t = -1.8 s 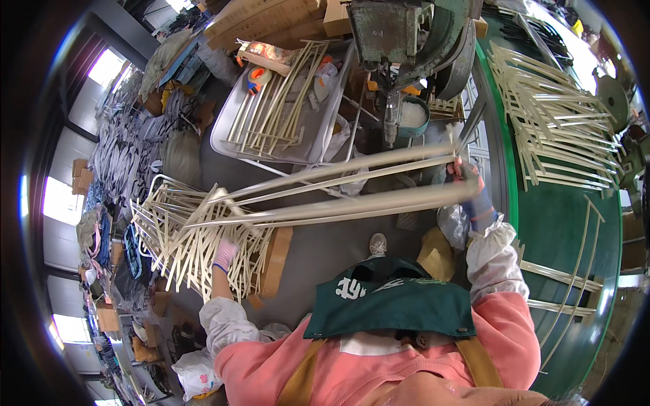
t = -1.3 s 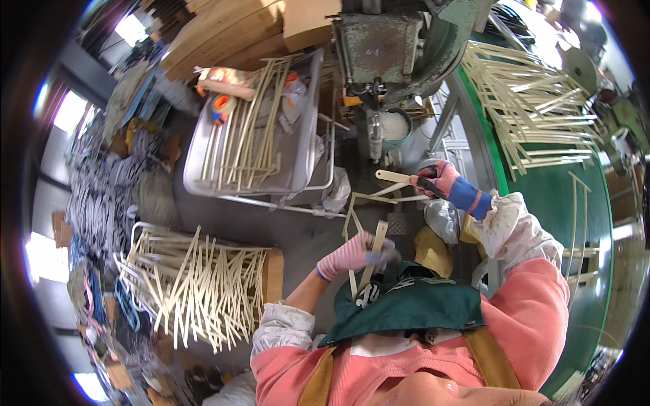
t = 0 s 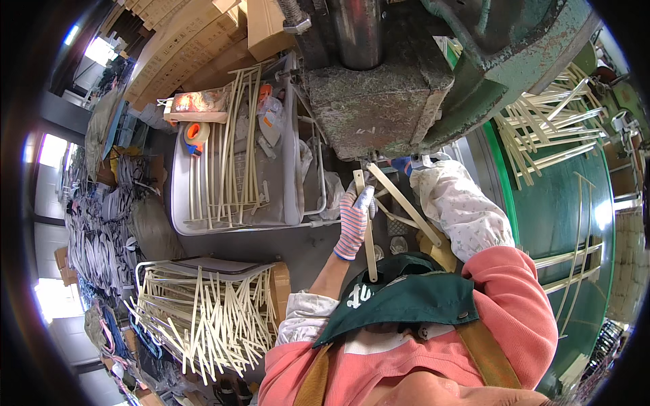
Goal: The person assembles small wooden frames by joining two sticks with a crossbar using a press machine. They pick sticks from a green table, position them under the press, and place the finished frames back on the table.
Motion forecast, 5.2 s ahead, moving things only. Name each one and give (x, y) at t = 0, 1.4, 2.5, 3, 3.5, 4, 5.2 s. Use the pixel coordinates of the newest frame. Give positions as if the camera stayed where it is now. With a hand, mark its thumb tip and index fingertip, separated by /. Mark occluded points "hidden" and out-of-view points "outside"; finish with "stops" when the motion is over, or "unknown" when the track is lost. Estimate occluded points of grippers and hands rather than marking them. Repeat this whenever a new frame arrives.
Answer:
hinged pair of cream stick frames: (384, 213) (386, 212) (374, 207) (373, 194) (372, 191) (386, 243) (592, 284)
left hand: (368, 187)/(373, 181) (366, 175)/(367, 163) (372, 182)/(362, 156) (339, 212)/(342, 223) (339, 215)/(342, 222) (332, 260)/(327, 249) (574, 359)/(579, 357)
right hand: (386, 146)/(382, 147) (375, 165)/(371, 168) (383, 192)/(384, 168) (413, 187)/(415, 199) (417, 186)/(416, 191) (457, 247)/(464, 235) outside/(559, 368)

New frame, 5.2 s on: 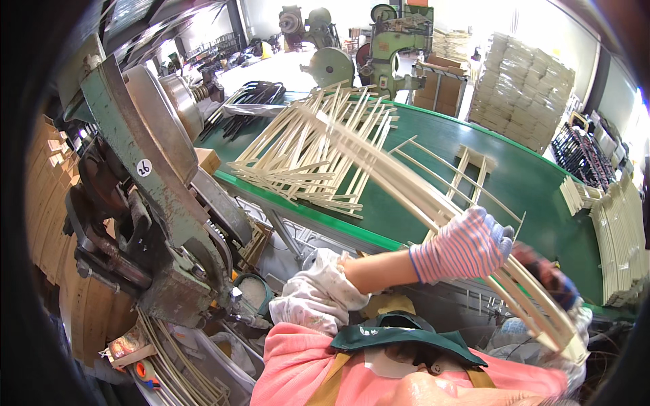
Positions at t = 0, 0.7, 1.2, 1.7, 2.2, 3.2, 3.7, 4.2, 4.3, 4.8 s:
hinged pair of cream stick frames: (432, 203) (293, 117) (280, 132) hidden hidden hidden hidden hidden hidden hidden
cream two-stick frame with crossbars: (457, 183) (457, 183) (457, 183) (457, 183) (454, 190) (448, 135) (486, 85) (437, 165) (409, 185) (303, 271)
cream two-stick frame with crossbars: (462, 188) (462, 188) (462, 188) (462, 188) (462, 188) (455, 210) (501, 138) (464, 186) (450, 196) (321, 274)
left hand: (496, 243)/(494, 237) (325, 241)/(322, 234) (327, 333)/(326, 331) (338, 313)/(338, 310) (380, 288)/(382, 285) (420, 260)/(420, 248) (431, 231)/(415, 200) (437, 223)/(399, 203) (425, 241)/(379, 220) (324, 311)/(307, 295)
right hand: (556, 271)/(519, 250) (298, 126)/(303, 123) (257, 141)/(262, 138) (362, 170)/(357, 158) (474, 246)/(476, 244) (501, 137)/(502, 127) (581, 77)/(580, 73) (497, 67)/(500, 52) (464, 80)/(466, 62) (303, 268)/(317, 263)

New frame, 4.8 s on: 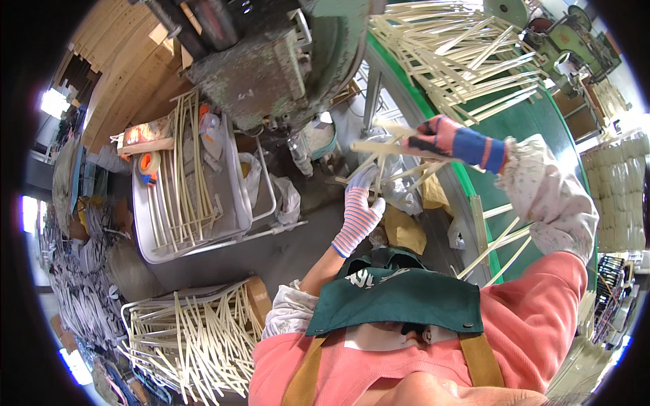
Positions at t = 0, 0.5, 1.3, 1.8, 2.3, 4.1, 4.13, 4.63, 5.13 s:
cream two-stick frame with crossbars: (398, 147) (352, 184) (329, 219) (313, 198) (261, 243) (296, 176) (295, 176) (299, 193) (294, 198)
cream two-stick frame with crossbars: (401, 162) (351, 193) (337, 224) (327, 209) (282, 268) (331, 178) (330, 178) (322, 185) (322, 185)
left hand: (381, 198)/(378, 172) (307, 171)/(310, 163) (319, 188)/(335, 195) (319, 206)/(323, 205) (201, 302)/(208, 274) (301, 148)/(287, 151) (301, 149)/(287, 151) (299, 172)/(292, 164) (295, 179)/(290, 163)
right hand: (406, 145)/(418, 150) (369, 193)/(366, 178) (332, 238)/(323, 233) (352, 202)/(339, 193) (346, 219)/(348, 217) (331, 162)/(326, 163) (330, 158)/(326, 160) (316, 125)/(313, 126) (324, 120)/(320, 120)

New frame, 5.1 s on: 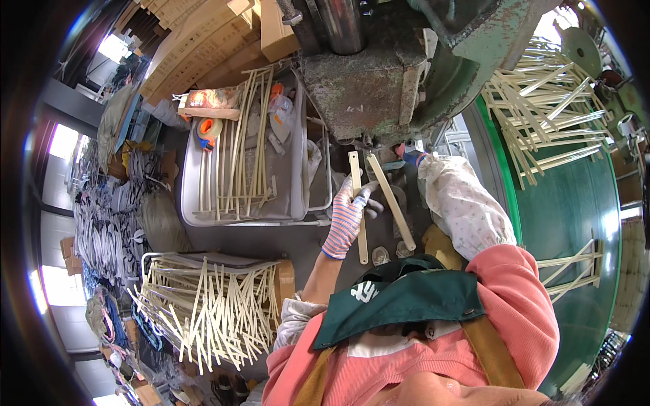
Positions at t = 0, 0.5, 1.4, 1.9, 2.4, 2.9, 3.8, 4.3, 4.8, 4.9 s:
cream two-stick frame with crossbars: (360, 208) (342, 213) (355, 208) (350, 205) (350, 202) (352, 185) (296, 243) (323, 238) (370, 293) (355, 276)
cream two-stick frame with crossbars: (391, 203) (406, 192) (404, 196) (404, 203) (398, 189) (400, 180) (311, 280) (344, 262) (389, 248) (398, 224)
left hand: (366, 190)/(364, 172) (344, 194)/(348, 181) (365, 189)/(362, 164) (362, 187)/(365, 160) (353, 195)/(359, 189) (342, 196)/(345, 201) (183, 255)/(177, 243) (236, 303)/(239, 299) (382, 277)/(388, 273) (369, 242)/(375, 244)
right hand: (397, 129)/(393, 129) (404, 131)/(399, 131) (387, 168)/(386, 158) (389, 190)/(382, 164) (403, 187)/(404, 171) (415, 187)/(411, 189) (452, 194)/(449, 199) (464, 198)/(459, 197) (415, 240)/(406, 239) (420, 222)/(416, 218)

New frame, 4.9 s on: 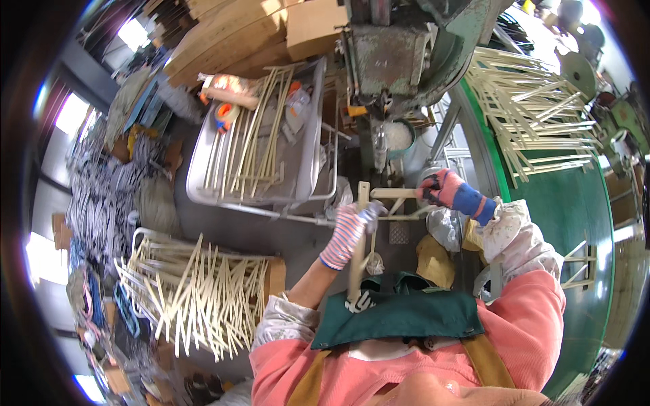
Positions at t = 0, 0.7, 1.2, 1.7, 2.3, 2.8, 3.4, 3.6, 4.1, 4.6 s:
cream two-stick frame with crossbars: (360, 239) (377, 179) (369, 188) (371, 186) (374, 180) (370, 179) (359, 174) (361, 176) (364, 180) (359, 165)
cream two-stick frame with crossbars: (401, 196) (414, 176) (407, 175) (408, 171) (409, 182) (408, 182) (396, 181) (397, 186) (400, 185) (404, 163)
left hand: (376, 203)/(381, 208) (388, 139)/(386, 145) (383, 159)/(380, 171) (373, 159)/(369, 144) (377, 152)/(372, 137) (376, 147)/(372, 134) (380, 144)/(382, 138) (383, 146)/(386, 139) (384, 149)/(380, 135) (355, 172)/(355, 183)
right hand: (422, 195)/(418, 192) (415, 156)/(411, 164) (391, 143)/(391, 140) (393, 141)/(388, 139) (386, 142)/(388, 138) (387, 138)/(382, 139) (385, 139)/(380, 147) (384, 147)/(382, 143) (397, 172)/(398, 145) (416, 166)/(412, 171)

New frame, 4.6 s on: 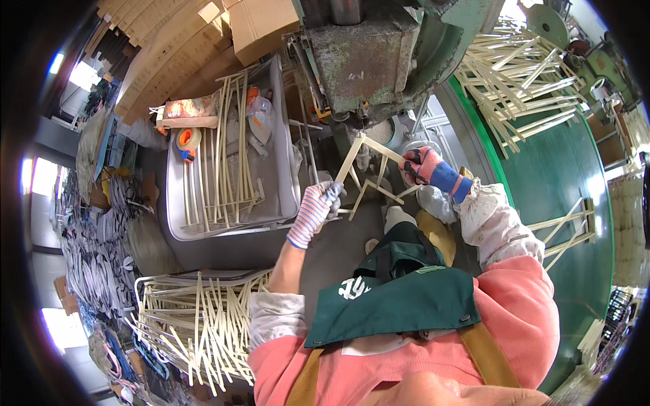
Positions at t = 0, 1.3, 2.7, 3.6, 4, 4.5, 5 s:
cream two-stick frame with crossbars: (343, 178) (334, 214) (385, 240) (499, 245) (557, 256) (575, 178) (547, 47)
cream two-stick frame with crossbars: (390, 162) (411, 200) (457, 216) (508, 269) (555, 273) (571, 191) (547, 55)
left hand: (341, 187)/(343, 198) (323, 228)/(309, 220) (375, 247)/(361, 237) (483, 238)/(470, 211) (546, 254)/(550, 241) (582, 252)/(580, 247) (541, 72)/(539, 69)
right hand: (404, 163)/(400, 169) (432, 207)/(429, 196) (476, 203)/(471, 191) (541, 259)/(533, 233) (585, 305)/(601, 289) (592, 317)/(603, 302) (536, 117)/(533, 108)

